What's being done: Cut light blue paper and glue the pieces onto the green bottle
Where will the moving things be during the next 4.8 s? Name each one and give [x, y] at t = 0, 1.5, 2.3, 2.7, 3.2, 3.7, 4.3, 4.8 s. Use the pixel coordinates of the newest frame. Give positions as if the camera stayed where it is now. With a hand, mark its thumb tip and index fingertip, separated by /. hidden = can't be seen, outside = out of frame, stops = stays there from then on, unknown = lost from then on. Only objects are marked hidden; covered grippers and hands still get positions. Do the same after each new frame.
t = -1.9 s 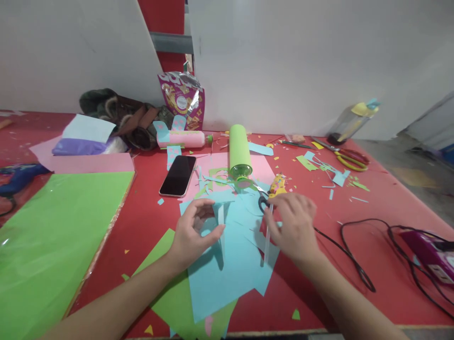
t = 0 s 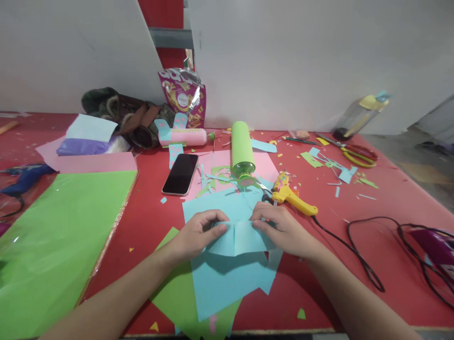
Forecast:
folded light blue paper piece: [236, 238] [236, 226] [235, 231] stops
left hand: [230, 225]/[226, 230] [220, 229]/[231, 236] [232, 246]/[229, 239] [231, 246]/[230, 238] [231, 251]/[232, 241] [232, 253]/[231, 245] [231, 252]/[230, 248] [231, 250]/[231, 249]
right hand: [253, 219]/[255, 231] [250, 222]/[244, 231] [244, 234]/[246, 241] stops

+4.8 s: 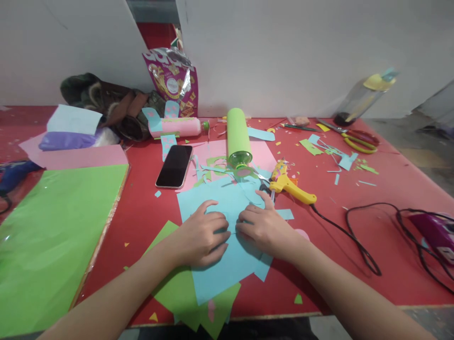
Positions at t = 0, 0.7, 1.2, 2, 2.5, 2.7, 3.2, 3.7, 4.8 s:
left hand: [228, 242]/[228, 240] [227, 239]/[229, 235] [227, 236]/[228, 230] [227, 241]/[228, 235] [227, 244]/[227, 238] [227, 243]/[228, 238] [227, 245]/[229, 242] [227, 237]/[228, 238] [222, 234]/[220, 228]
right hand: [242, 224]/[242, 232] [243, 223]/[242, 233] [242, 224]/[243, 232] [241, 224]/[243, 232] [242, 223]/[242, 232] [242, 223]/[242, 232] [242, 224]/[241, 231] [243, 223]/[241, 232] [247, 217]/[246, 226]

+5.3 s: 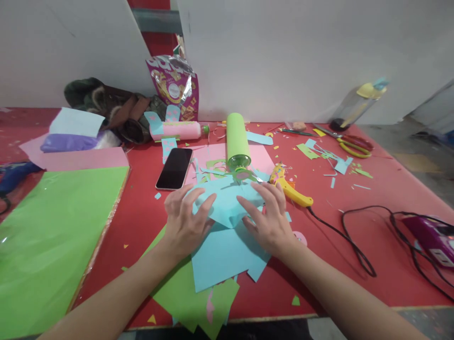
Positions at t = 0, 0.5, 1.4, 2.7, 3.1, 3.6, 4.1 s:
folded light blue paper piece: [229, 208] [235, 209] [245, 214] [240, 218] [235, 222] [233, 210] [230, 197]
left hand: [214, 210]/[216, 199] [225, 223]/[222, 221] [229, 237]/[228, 215] [229, 216]/[227, 220] [231, 220]/[219, 230] [237, 192]/[236, 196] [234, 183]/[229, 185]
right hand: [249, 211]/[240, 201] [239, 228]/[246, 188] [255, 215]/[252, 188] [244, 211]/[244, 196] [249, 205]/[246, 203] [275, 187]/[269, 184] [295, 195]/[289, 186]

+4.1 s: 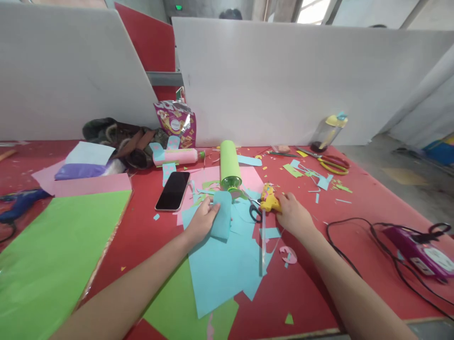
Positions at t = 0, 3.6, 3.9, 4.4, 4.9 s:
yellow hot glue gun: [275, 203] [265, 215] [266, 215] [267, 214] [275, 206]
left hand: [225, 202]/[221, 204] [219, 214]/[221, 211] [220, 214]/[221, 211] [219, 210]/[218, 208] [218, 206]/[214, 205]
right hand: [282, 211]/[277, 202] [265, 219]/[263, 220] stops

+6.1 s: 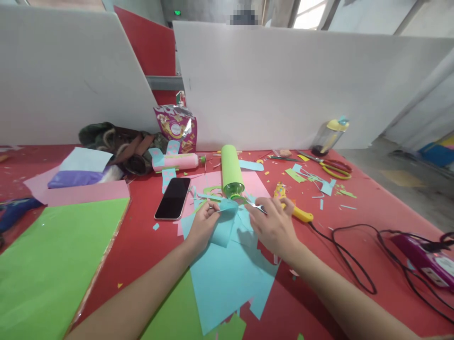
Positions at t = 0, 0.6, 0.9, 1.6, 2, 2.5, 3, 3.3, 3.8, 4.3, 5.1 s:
folded light blue paper piece: [225, 222] [226, 227] [229, 227] [226, 222] [233, 226] [235, 226] [236, 228] [237, 228] [237, 228] [236, 229] [235, 243]
left hand: [222, 212]/[217, 211] [225, 217]/[226, 214] [220, 213]/[226, 210] [221, 212]/[217, 210] [224, 214]/[220, 212] [228, 217]/[223, 217] [229, 218]/[226, 219] [228, 218]/[225, 220] [228, 219]/[226, 221] [230, 220]/[227, 222] [236, 227]/[230, 231]
right hand: [257, 211]/[247, 208] [246, 217]/[240, 223] [249, 222]/[241, 226] [241, 222]/[237, 221] [249, 213]/[250, 213] [246, 214]/[247, 218] [247, 214]/[248, 217] [247, 214]/[247, 219] stops

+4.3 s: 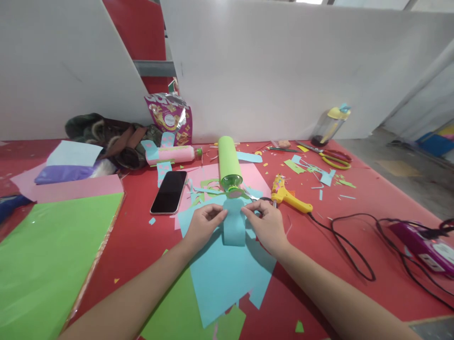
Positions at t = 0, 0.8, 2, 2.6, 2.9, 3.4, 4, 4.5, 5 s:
folded light blue paper piece: [235, 221] [234, 235] [233, 213] [236, 206] [233, 212] [233, 213] [234, 214] [231, 237] [239, 245]
left hand: [228, 212]/[225, 215] [235, 219]/[229, 223] [223, 210]/[221, 207] [223, 207]/[221, 205] [225, 217]/[228, 215] [226, 217]/[231, 216] [227, 219]/[231, 214] [231, 215]/[230, 217] [232, 215]/[231, 219]
right hand: [244, 207]/[244, 212] [244, 207]/[243, 212] [251, 200]/[251, 203] [261, 194]/[260, 196] [240, 213]/[238, 210] [244, 212]/[237, 217] [250, 217]/[242, 224] [242, 213]/[237, 213] [239, 218]/[233, 220]

